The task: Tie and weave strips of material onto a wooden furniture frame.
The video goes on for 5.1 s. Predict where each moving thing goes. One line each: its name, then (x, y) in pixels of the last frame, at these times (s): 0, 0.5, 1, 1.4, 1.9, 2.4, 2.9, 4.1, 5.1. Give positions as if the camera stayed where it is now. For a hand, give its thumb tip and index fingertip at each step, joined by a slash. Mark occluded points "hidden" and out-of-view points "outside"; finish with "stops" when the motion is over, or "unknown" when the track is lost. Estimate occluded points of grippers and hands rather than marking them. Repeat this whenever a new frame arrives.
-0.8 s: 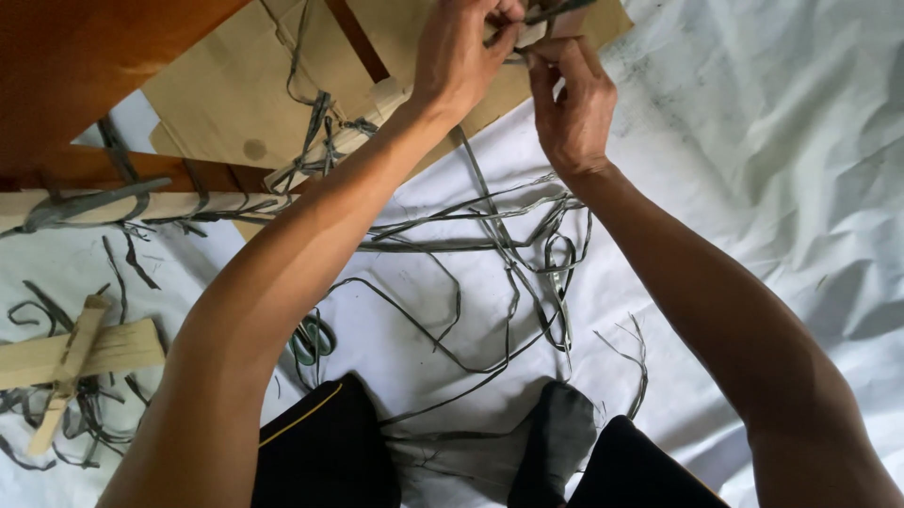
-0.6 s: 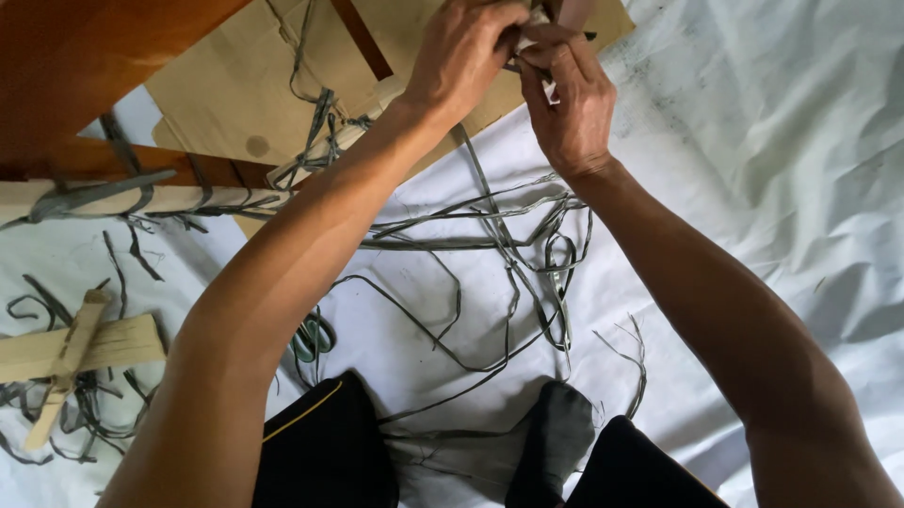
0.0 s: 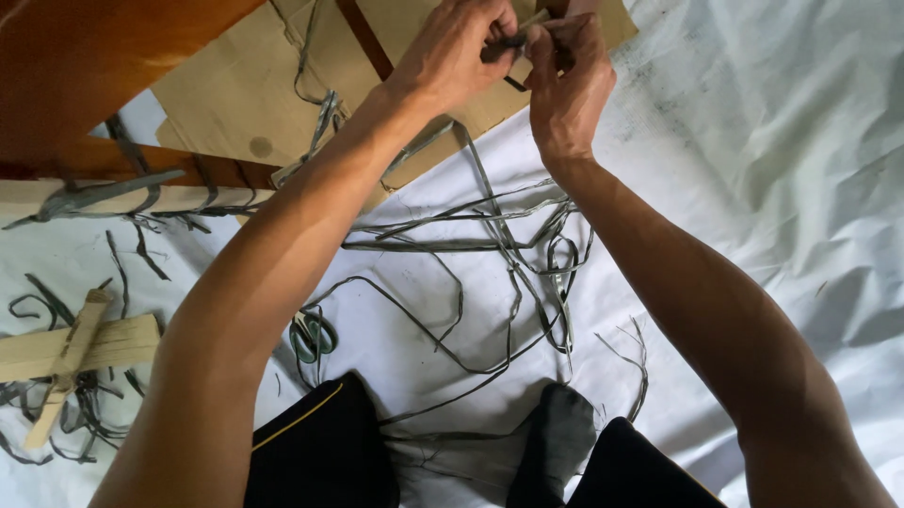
short grey tying strip: (517, 45) (522, 50) (516, 60) (515, 60) (514, 63) (517, 58) (509, 59) (513, 49) (516, 64)
left hand: (508, 51)/(506, 36) (515, 37)/(507, 46) (513, 34)/(508, 42) (511, 33)/(510, 37) (515, 32)/(511, 41) (511, 38)/(513, 33) (510, 33)/(508, 26) (508, 37)/(515, 26) (507, 44)/(505, 48)
right hand: (531, 29)/(546, 40) (536, 49)/(531, 43) (522, 57)/(524, 57) (525, 55)/(525, 50) (524, 58)/(523, 50) (518, 53)/(526, 42) (513, 50)/(523, 49) (523, 43)/(527, 50) (528, 47)/(526, 51)

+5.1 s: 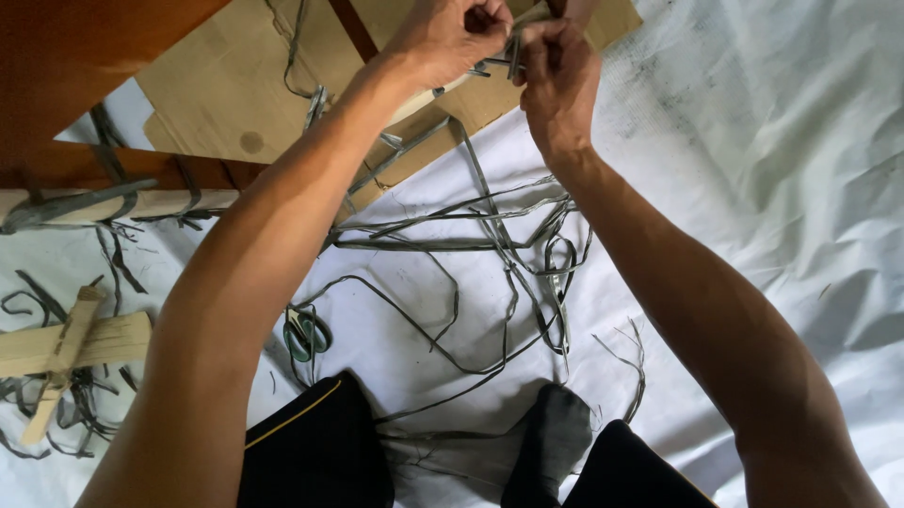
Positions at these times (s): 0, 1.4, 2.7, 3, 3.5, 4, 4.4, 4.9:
short grey tying strip: (514, 54) (517, 52) (541, 46) (521, 50) stops
bunch of long grey strips: (483, 224) (483, 224) (483, 224) (483, 224) (483, 224) (483, 224) (472, 220) (481, 205)
left hand: (505, 33)/(504, 37) (498, 28)/(496, 18) (523, 36)/(528, 34) (464, 48)/(481, 25) (382, 205)/(392, 205) (341, 230)/(338, 227) stops
right hand: (526, 36)/(525, 40) (538, 86)/(536, 105) (577, 53)/(575, 76) (623, 89)/(629, 100) (651, 95)/(655, 99) (629, 88)/(642, 89) (555, 191)/(538, 157) (530, 228)/(523, 206)

